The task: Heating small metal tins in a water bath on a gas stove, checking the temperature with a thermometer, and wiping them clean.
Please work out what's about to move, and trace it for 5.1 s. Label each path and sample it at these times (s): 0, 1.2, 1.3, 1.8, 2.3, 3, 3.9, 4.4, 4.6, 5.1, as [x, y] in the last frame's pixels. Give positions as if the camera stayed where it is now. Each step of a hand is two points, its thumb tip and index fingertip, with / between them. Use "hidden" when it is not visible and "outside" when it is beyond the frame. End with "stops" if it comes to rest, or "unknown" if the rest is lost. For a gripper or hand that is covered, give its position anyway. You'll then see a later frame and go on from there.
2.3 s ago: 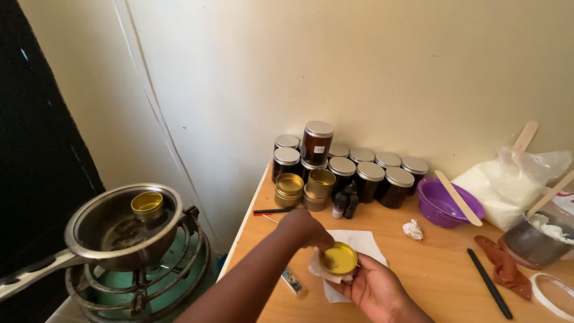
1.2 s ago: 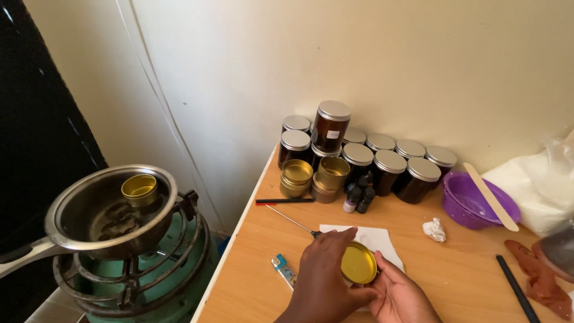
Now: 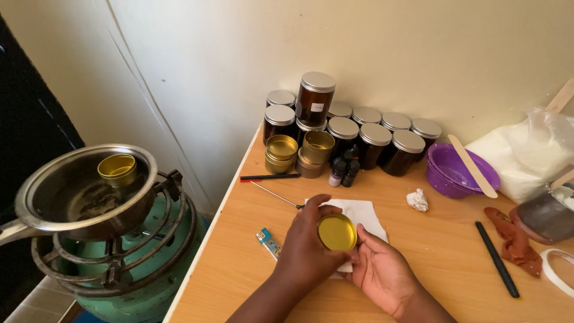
shallow gold tin lid: [337, 233] [336, 224] [334, 222] [314, 221] [325, 236] hidden [338, 233] [320, 229] [315, 227] [311, 224]
white wiping tissue: [345, 266] [353, 245] [347, 247] [363, 238] [344, 234] [336, 234] [354, 233] [364, 233] [360, 233] [357, 235]
left hand: [350, 258]/[329, 198] [345, 243]/[319, 189] [339, 234]/[320, 192] [299, 196]/[327, 200] [312, 209]/[339, 215] [318, 211]/[333, 219] [329, 211]/[355, 230] [303, 200]/[335, 210] [297, 198]/[330, 207] [291, 195]/[325, 204]
right hand: [356, 223]/[336, 222] [355, 230]/[352, 226] [353, 231]/[347, 221] [367, 233]/[370, 228] [358, 253]/[342, 232] [344, 272]/[323, 234] [338, 264]/[338, 251] [376, 228]/[366, 216] [371, 222]/[359, 219] [354, 238]/[347, 222]

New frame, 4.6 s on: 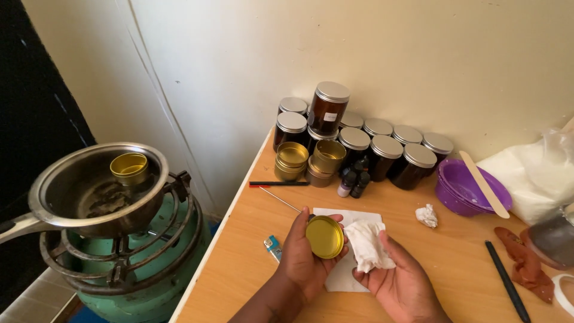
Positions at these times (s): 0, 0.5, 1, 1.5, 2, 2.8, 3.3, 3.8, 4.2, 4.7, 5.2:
shallow gold tin lid: [324, 237] [319, 233] [326, 239] [323, 235] [322, 231] [330, 240] [335, 249] [326, 239] [324, 240] [320, 246] [318, 242]
white wiping tissue: [368, 245] [364, 247] [367, 234] [365, 229] [372, 229] [364, 238] [366, 249] [399, 239] [331, 271] [329, 257] [327, 261]
left hand: [307, 207]/[339, 217] [301, 204]/[335, 214] [346, 233]/[341, 221] [343, 239]/[339, 217] [340, 240]/[340, 216] [338, 215]/[345, 217] [349, 247]/[357, 232] [316, 209]/[346, 224] [318, 218]/[335, 224] [322, 229]/[336, 234] [323, 233]/[335, 235]
right hand: [380, 235]/[367, 231] [362, 250]/[355, 234] [375, 242]/[371, 223] [379, 243]/[394, 219] [398, 236]/[396, 231] [382, 260]/[379, 248] [382, 243]/[381, 233] [395, 243]/[413, 235] [356, 304]/[327, 261] [340, 278]/[336, 250] [337, 281]/[325, 269]

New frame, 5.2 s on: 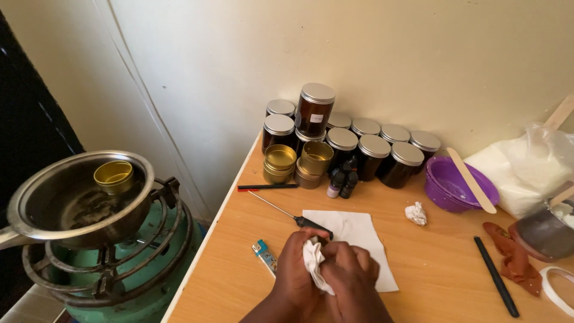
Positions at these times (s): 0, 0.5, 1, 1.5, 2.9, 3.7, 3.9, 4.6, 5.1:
shallow gold tin lid: [305, 244] [303, 240] [333, 263] [343, 251] [328, 237] [335, 243] [333, 248] [312, 240] [306, 250]
white wiping tissue: [315, 263] [365, 237] [348, 247] [352, 272] [328, 272] [351, 231] [353, 237] [302, 252] [303, 267]
left hand: [310, 235]/[322, 236] [291, 214]/[309, 210] [322, 227]/[329, 218] [320, 224]/[337, 223] [319, 223]/[311, 247] [336, 243]/[330, 225] [334, 240]/[339, 233] [283, 212]/[323, 224] [275, 213]/[315, 237]
right hand: [325, 283]/[313, 271] [360, 251]/[355, 229] [332, 251]/[326, 241] [360, 235]/[340, 240] [335, 248]/[318, 251] [349, 242]/[339, 239] [347, 238]/[336, 240] [307, 282]/[297, 260] [306, 283]/[301, 271]

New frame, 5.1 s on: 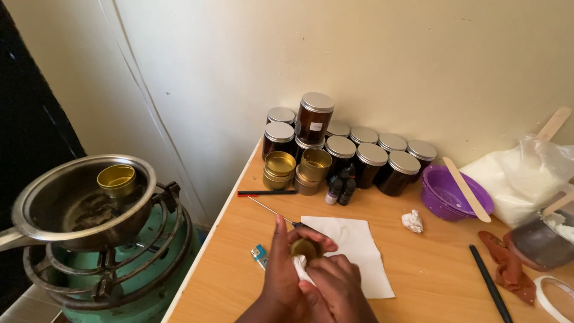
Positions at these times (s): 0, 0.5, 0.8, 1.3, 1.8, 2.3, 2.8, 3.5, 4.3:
shallow gold tin lid: [305, 252] [308, 252] [315, 256] [326, 261] [301, 248] [303, 258] [308, 267] [351, 236] [283, 220]
white wiping tissue: [302, 269] [312, 262] [320, 257] [337, 251] [287, 272] [316, 237] [315, 234] [356, 255] [381, 238]
left hand: [275, 216]/[315, 240] [301, 222]/[329, 243] [304, 218]/[323, 231] [314, 223]/[323, 219] [267, 213]/[318, 212] [272, 215]/[326, 217] [288, 214]/[349, 235] [328, 231]/[336, 235] [292, 217]/[290, 208]
right hand: [305, 285]/[300, 274] [310, 287]/[312, 280] [336, 266]/[320, 256] [331, 255]/[326, 232] [289, 302]/[285, 259] [308, 280]/[314, 236] [296, 285]/[306, 237] [369, 235]/[366, 236] [398, 243]/[411, 240]

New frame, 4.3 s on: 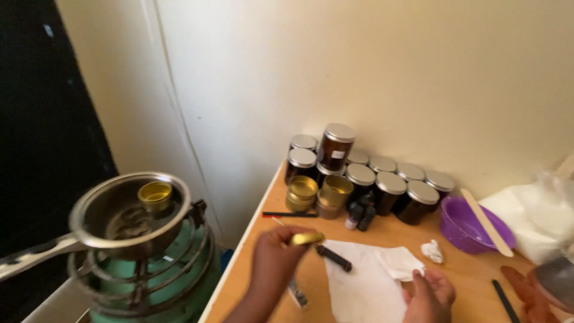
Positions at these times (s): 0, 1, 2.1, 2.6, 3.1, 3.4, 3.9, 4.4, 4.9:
shallow gold tin lid: [307, 239] hidden [135, 227] stops
small gold metal tin: [155, 196] [155, 196] [160, 191] [142, 166] [186, 163] [283, 192] [347, 237] [354, 238] [354, 248]
white wiping tissue: [400, 263] [386, 264] [386, 264] [386, 264] [386, 264] [395, 267] [402, 242] [369, 254] [376, 269]
black-handled probe thermometer: [318, 249] [301, 240] [300, 242] [306, 244] [316, 239] stops
left hand: [316, 236]/[315, 228] [121, 204]/[128, 203] [145, 197]/[153, 198] [133, 178]/[129, 170] [176, 170]/[175, 169] [269, 203]/[273, 200] [336, 252]/[340, 258] [341, 261]/[351, 264] [340, 271]/[355, 277]
right hand: [416, 270]/[430, 268] [344, 268]/[351, 251] [328, 270]/[328, 258] [349, 273]/[349, 264] [391, 253]/[389, 245] [404, 259]/[411, 258] [412, 250]/[417, 255] [376, 268]/[377, 254] [368, 256]/[372, 235]

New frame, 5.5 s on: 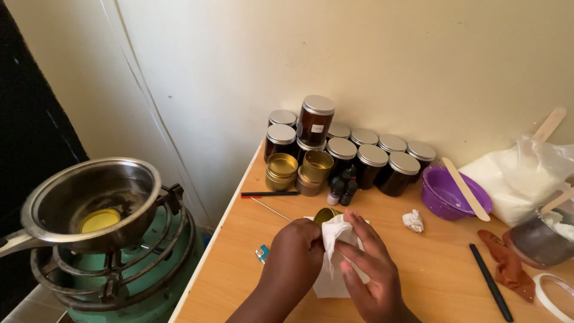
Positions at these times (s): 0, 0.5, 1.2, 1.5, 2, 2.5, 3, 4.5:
small gold metal tin: [326, 221] [332, 227] [330, 226] [347, 240] [356, 245] [347, 240] [355, 232] [355, 254]
white wiping tissue: [338, 239] [367, 231] [348, 226] [353, 235] [352, 262] [359, 230] [369, 221] [356, 232]
left hand: [312, 243]/[311, 255] [325, 247]/[328, 249] [317, 251]/[311, 257] [333, 259]/[345, 266] [339, 254]/[338, 253] [358, 265]/[339, 230] [345, 247]/[338, 237] [331, 261]/[351, 270]
right hand: [344, 261]/[332, 243] [367, 241]/[373, 239] [346, 257]/[341, 232] [368, 242]/[353, 216] [371, 227]/[337, 245] [368, 223]/[343, 221] [383, 221]/[357, 214] [366, 233]/[343, 225]

